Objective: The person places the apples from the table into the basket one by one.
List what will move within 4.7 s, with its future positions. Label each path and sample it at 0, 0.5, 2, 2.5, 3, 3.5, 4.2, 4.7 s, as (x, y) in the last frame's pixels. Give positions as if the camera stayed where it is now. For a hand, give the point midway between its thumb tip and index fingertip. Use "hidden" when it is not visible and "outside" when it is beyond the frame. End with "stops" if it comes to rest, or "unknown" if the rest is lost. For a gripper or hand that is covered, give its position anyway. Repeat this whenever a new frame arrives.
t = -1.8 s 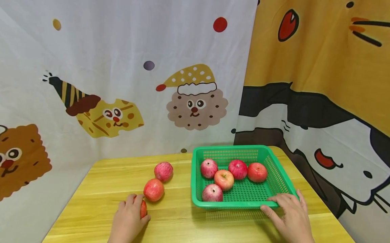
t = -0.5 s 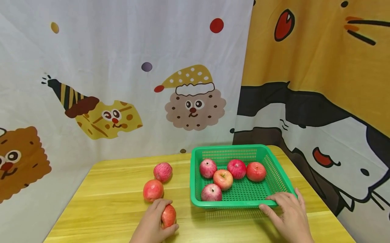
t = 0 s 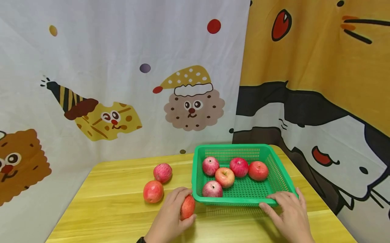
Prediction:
red-orange apple: (186, 207) (196, 196) (212, 172) (210, 171) (212, 171) (213, 174) (213, 182) (213, 185)
left hand: (194, 205) (206, 195) (221, 171) (216, 168) (214, 166) (219, 171) (215, 178) (216, 178)

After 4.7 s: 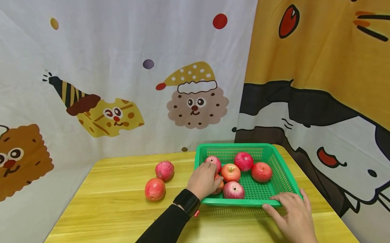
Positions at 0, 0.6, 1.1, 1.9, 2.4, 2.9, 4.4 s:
red-orange apple: (155, 190) (155, 190) (155, 190) (161, 183) (215, 191) (220, 193) (231, 196)
left hand: (219, 177) (219, 185) (199, 174) (168, 183) (224, 189) (229, 191) (222, 188)
right hand: (269, 204) (270, 206) (265, 208) (265, 208) (265, 209) stops

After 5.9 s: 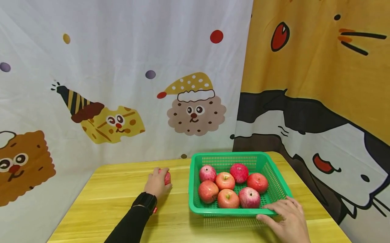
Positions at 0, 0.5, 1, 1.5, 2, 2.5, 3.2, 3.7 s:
pinkish-red apple: (163, 178) (165, 177) (209, 195) (212, 196) (213, 195) (213, 196) (244, 195) (255, 196)
left hand: (171, 178) (173, 174) (219, 193) (221, 195) (220, 193) (218, 190) (247, 194) (253, 197)

